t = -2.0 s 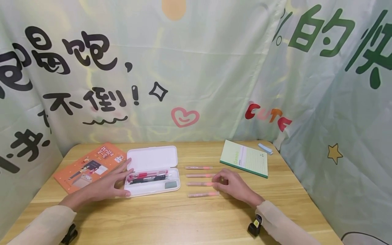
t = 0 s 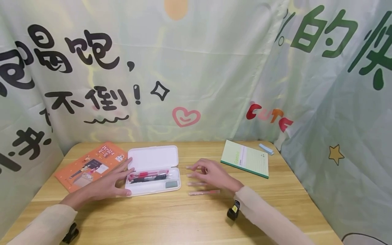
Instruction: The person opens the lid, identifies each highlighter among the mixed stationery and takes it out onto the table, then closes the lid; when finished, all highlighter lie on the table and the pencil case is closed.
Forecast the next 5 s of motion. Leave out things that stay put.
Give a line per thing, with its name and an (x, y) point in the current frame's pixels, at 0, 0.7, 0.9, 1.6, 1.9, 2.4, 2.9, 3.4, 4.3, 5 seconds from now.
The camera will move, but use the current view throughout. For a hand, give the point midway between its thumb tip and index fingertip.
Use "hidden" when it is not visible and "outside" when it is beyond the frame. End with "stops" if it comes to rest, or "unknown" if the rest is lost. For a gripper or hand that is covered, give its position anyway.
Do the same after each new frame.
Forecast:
gray-green highlighter: hidden hidden hidden hidden hidden hidden hidden (154, 178) (158, 175) (172, 169)
right hand: (195, 174) (171, 175) (169, 177) (167, 172) (168, 171) (171, 170) (171, 176) (171, 177) (172, 173) (187, 167)

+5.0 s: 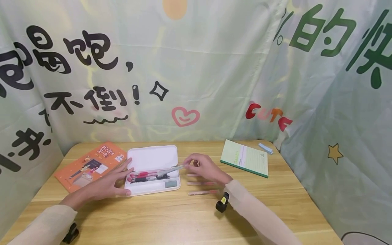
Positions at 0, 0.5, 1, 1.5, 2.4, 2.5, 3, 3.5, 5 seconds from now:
gray-green highlighter: (171, 169) (196, 174) (204, 197) (206, 203) (206, 205) (206, 205) (206, 203) (198, 203) (198, 203)
right hand: (186, 167) (209, 173) (221, 193) (221, 204) (221, 204) (221, 204) (221, 197) (217, 187) (176, 152)

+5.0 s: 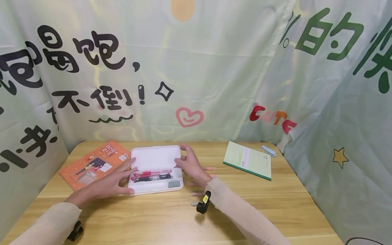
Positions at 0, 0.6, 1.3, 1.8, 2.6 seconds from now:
white plastic pencil case: (156, 171) (156, 171) (154, 175) (154, 181) (154, 182)
left hand: (139, 180) (140, 180) (130, 161) (133, 168) (136, 179)
right hand: (180, 152) (177, 156) (180, 157) (177, 169) (175, 181)

